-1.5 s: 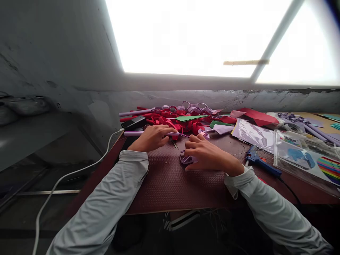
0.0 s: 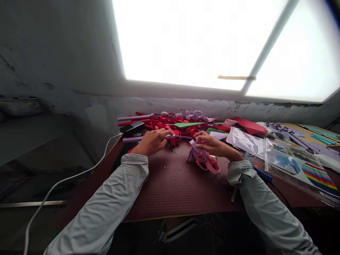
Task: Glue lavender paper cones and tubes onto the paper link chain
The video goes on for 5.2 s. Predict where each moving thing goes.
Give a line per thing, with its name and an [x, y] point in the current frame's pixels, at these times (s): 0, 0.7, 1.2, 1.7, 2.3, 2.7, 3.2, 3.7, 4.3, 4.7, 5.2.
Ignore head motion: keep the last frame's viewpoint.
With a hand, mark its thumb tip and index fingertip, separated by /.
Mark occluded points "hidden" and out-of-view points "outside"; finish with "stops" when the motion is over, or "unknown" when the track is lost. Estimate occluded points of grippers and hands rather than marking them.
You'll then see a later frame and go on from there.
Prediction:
lavender paper tube with strip: [149, 139] [154, 144] [153, 147] [156, 148] [158, 150] [158, 149] [152, 144] [150, 147] stops
pink and lavender paper link chain: [204, 157] [205, 156] [205, 159] [206, 163] [206, 164] [206, 165] [205, 160] stops
left hand: [164, 139]/[172, 135] [175, 144]/[175, 144] [176, 145]/[176, 146] [179, 150]/[181, 146] [181, 155]/[183, 152] [181, 152]/[183, 151] [179, 146]/[179, 143] [179, 147]/[177, 147] [174, 146]/[173, 147] [175, 146]/[174, 148] [177, 147]/[175, 148]
right hand: [196, 146]/[197, 147] [197, 140]/[198, 143] [191, 142]/[185, 140] [188, 147]/[189, 148] [192, 146]/[193, 150] [188, 148]/[187, 150] [197, 136]/[198, 138] [194, 139]/[199, 143] [193, 142]/[195, 144] [194, 140]/[197, 145] [194, 139]/[197, 143]

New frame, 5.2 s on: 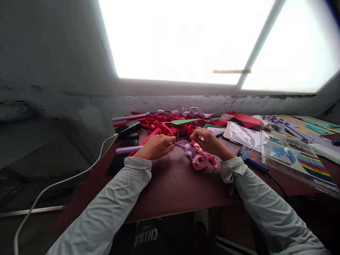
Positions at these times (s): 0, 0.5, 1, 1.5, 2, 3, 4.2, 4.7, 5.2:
lavender paper tube with strip: [144, 148] [148, 152] [142, 163] [144, 169] [147, 168] [147, 168] [159, 153] [165, 152] [165, 151]
blue hot glue gun: [250, 161] [250, 161] [249, 157] [212, 132] [200, 138] [210, 131] [210, 143] [213, 144] [215, 144]
left hand: [174, 146]/[173, 147] [178, 150]/[175, 150] [173, 159]/[174, 157] [173, 164]/[172, 160] [183, 149]/[181, 149] [102, 131]/[98, 134] [175, 154]/[177, 150] [178, 153]/[179, 148] [178, 153]/[179, 147]
right hand: [191, 137]/[194, 140] [245, 152]/[244, 146] [251, 162]/[250, 157] [211, 136]/[213, 139] [200, 142]/[201, 145] [208, 133]/[210, 138] [207, 151]/[208, 152] unknown

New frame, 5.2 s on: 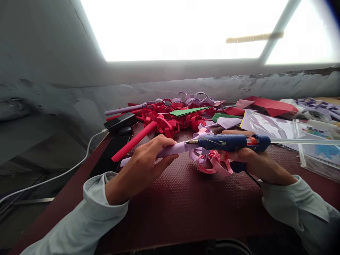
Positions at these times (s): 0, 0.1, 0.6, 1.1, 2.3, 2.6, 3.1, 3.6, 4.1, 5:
lavender paper tube with strip: [156, 153] [155, 153] [154, 152] [155, 152] [151, 153] [152, 154] [147, 150] [143, 153] [142, 152] [145, 157]
blue hot glue gun: [233, 144] [233, 144] [235, 145] [234, 148] [229, 145] [229, 145] [250, 140] [302, 187] stops
left hand: [175, 156]/[175, 148] [174, 155]/[174, 146] [173, 154]/[174, 145] [174, 154]/[174, 145] [174, 152]/[174, 144] [175, 152]/[176, 145] [172, 147]/[171, 142] [173, 149]/[173, 144] [172, 150]/[173, 145] [172, 152]/[174, 155]
right hand: [225, 155]/[224, 156] [224, 155]/[224, 156] [225, 157]/[230, 160] [225, 158]/[228, 164] [220, 154]/[226, 158] [218, 155]/[229, 160] [238, 147]/[239, 147] [289, 167]/[283, 154] [191, 143]/[187, 138] [190, 145]/[186, 141]

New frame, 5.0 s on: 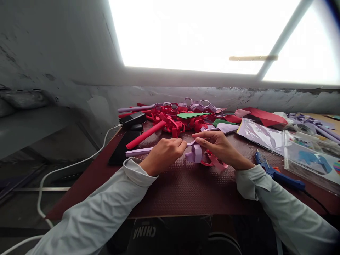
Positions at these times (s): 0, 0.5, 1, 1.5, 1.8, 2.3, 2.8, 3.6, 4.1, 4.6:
lavender paper tube with strip: [157, 149] [156, 148] [156, 143] [161, 148] [166, 142] [164, 146] [163, 145] [162, 144] [163, 145] [166, 145]
blue hot glue gun: [274, 174] [274, 174] [274, 174] [274, 174] [274, 174] [274, 174] [274, 174] [240, 138] [221, 148] hidden
left hand: [180, 147]/[180, 150] [185, 145]/[183, 140] [180, 145]/[180, 148] [187, 154]/[189, 148] [188, 148]/[191, 144] [186, 153]/[186, 149] [186, 153]/[186, 151] [183, 152]/[184, 149] [186, 153]/[187, 150] [187, 152]/[190, 149]
right hand: [196, 141]/[192, 138] [196, 147]/[194, 132] [201, 147]/[191, 140] [197, 148]/[194, 149] [198, 147]/[197, 149] [241, 105]/[238, 106] [287, 182]/[279, 171] [234, 147]/[236, 143] [218, 153]/[222, 155] unknown

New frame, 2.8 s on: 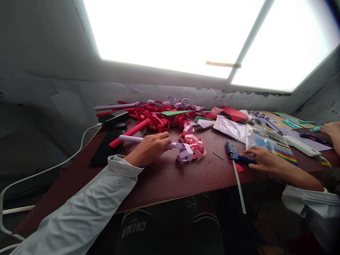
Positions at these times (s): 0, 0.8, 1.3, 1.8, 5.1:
blue hot glue gun: [237, 156] [214, 131] [197, 140] hidden [202, 142]
right hand: [247, 162]/[242, 155] [210, 138]/[211, 135] [198, 144]/[201, 145] unknown

